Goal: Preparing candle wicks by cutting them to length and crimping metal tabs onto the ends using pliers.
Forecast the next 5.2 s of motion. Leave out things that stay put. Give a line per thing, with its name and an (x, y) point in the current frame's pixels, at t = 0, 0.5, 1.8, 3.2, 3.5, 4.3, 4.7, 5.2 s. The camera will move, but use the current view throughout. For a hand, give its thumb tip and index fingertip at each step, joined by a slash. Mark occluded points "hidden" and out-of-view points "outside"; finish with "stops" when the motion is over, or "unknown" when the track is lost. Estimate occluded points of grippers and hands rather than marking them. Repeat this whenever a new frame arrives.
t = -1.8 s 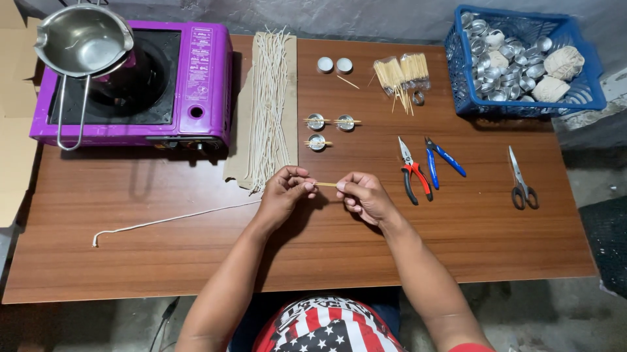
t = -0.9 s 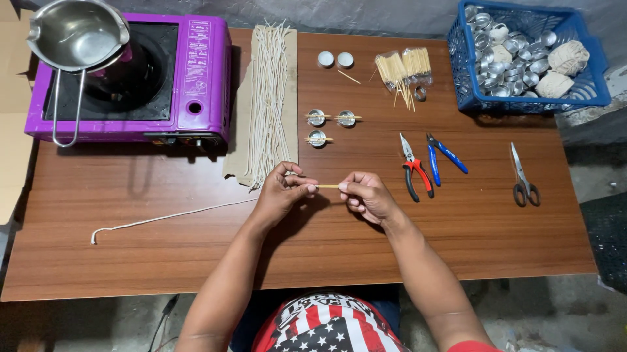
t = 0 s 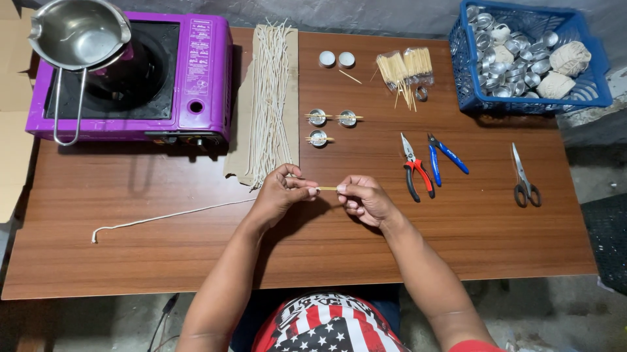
left hand: (314, 191)/(300, 175) (315, 199)/(300, 181) (321, 196)/(324, 195) (324, 195)/(327, 194) (317, 185)/(324, 188) stops

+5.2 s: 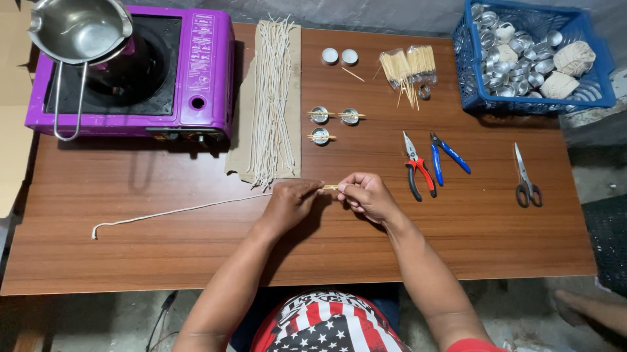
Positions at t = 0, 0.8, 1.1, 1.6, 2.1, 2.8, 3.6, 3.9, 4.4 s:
left hand: (320, 191)/(323, 187) (319, 198)/(325, 193) (318, 200)/(325, 196) (318, 193)/(323, 189) (321, 190)/(324, 186) (327, 189)/(327, 186) (325, 189)/(324, 164) (326, 189)/(326, 165) (325, 186)/(326, 175)

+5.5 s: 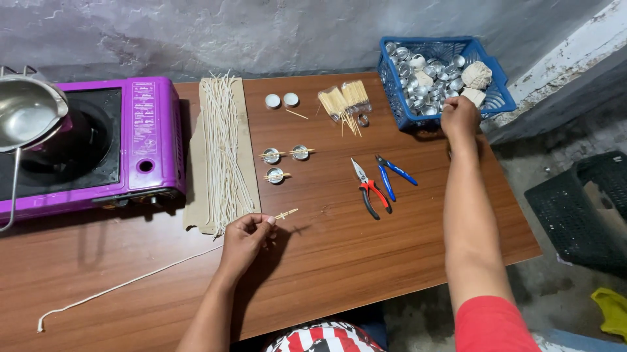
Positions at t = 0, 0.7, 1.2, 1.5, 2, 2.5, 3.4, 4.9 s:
small aluminum tealight cup: hidden hidden hidden hidden (424, 97) (431, 98) (325, 169) (305, 173)
right hand: (449, 105)/(446, 101) (440, 102)/(436, 102) (426, 104)/(427, 104) (428, 101)/(426, 103) (428, 96)/(427, 94) (439, 93)/(442, 91) (332, 169)/(335, 167) (307, 186)/(310, 168)

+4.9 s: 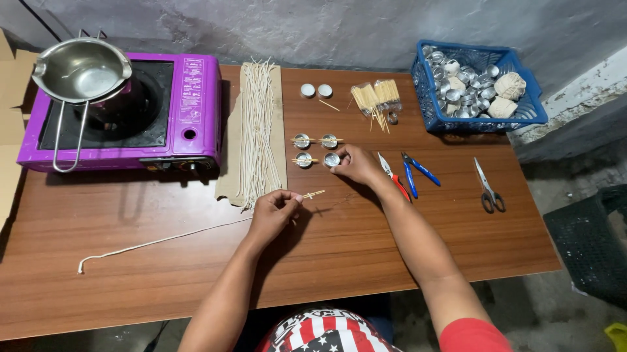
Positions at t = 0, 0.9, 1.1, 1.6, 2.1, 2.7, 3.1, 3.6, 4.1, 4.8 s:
toothpick pair holding a short wick: (312, 196) (314, 198) (314, 200) (336, 164) (334, 158) stops
left hand: (300, 200)/(300, 199) (303, 201)/(303, 201) (303, 203)/(303, 203) (308, 212)/(308, 215) (309, 215)/(308, 218) (309, 215)/(308, 219) (309, 216)/(309, 218) (310, 216)/(310, 218) (309, 215)/(308, 218) (268, 229)/(266, 226)
right hand: (334, 172)/(337, 156) (326, 197)/(324, 195) (327, 198)/(326, 196) (350, 164)/(349, 163) (348, 158)/(347, 157) (347, 159)/(346, 157) (346, 159)/(346, 157) (347, 161)/(346, 159) (349, 159)/(348, 157) (358, 187)/(356, 182)

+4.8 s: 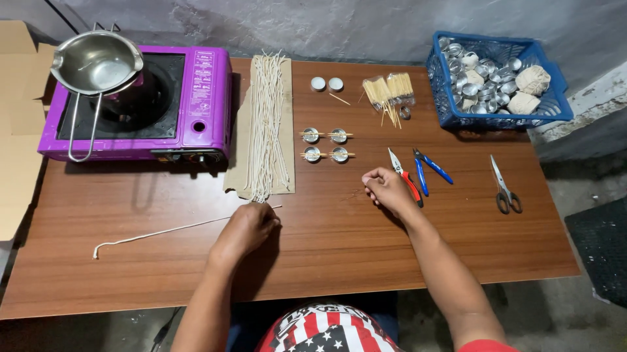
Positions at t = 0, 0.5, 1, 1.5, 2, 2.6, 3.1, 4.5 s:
black-handled scissors: (504, 188) (504, 188) (503, 186) (500, 189) (459, 178) (325, 233) (313, 230) (309, 231)
long white wick string: (182, 228) (183, 227) (187, 226) (204, 225) (213, 226) (216, 224) (221, 225) (220, 231)
left hand: (273, 222)/(272, 220) (264, 212)/(264, 210) (263, 213)/(262, 212) (286, 207)/(280, 205) (293, 210)/(290, 206) (293, 210)/(293, 206) (297, 212)/(297, 209) (299, 216)/(296, 219)
right hand: (366, 182)/(364, 178) (447, 183)/(445, 178) (505, 198)/(512, 187) (495, 202)/(504, 195) (446, 197)/(455, 184) (328, 248)/(326, 242) (313, 247)/(311, 239) (307, 246)/(308, 239)

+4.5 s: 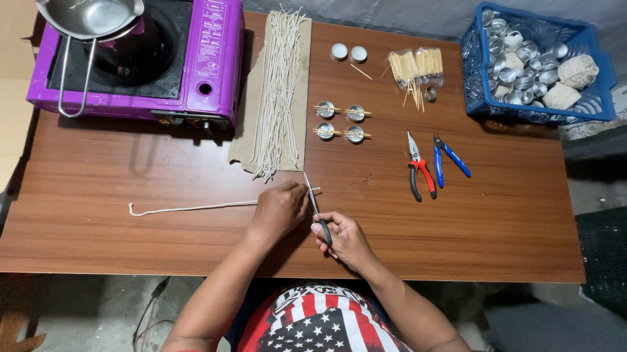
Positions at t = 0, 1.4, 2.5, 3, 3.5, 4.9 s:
black-handled scissors: (317, 213) (319, 209) (332, 209) (394, 199) (522, 168) (523, 174)
long white wick string: (223, 204) (225, 208) (206, 200) (193, 200) stops
left hand: (307, 195)/(303, 197) (307, 195)/(307, 195) (295, 193)/(297, 191) (281, 194)/(285, 191) (298, 192)/(297, 192) (304, 189)/(305, 189)
right hand: (312, 228)/(314, 219) (314, 224)/(315, 216) (338, 213)/(322, 214) (388, 231)/(389, 199) (517, 180)/(525, 171) (444, 112)/(443, 112)

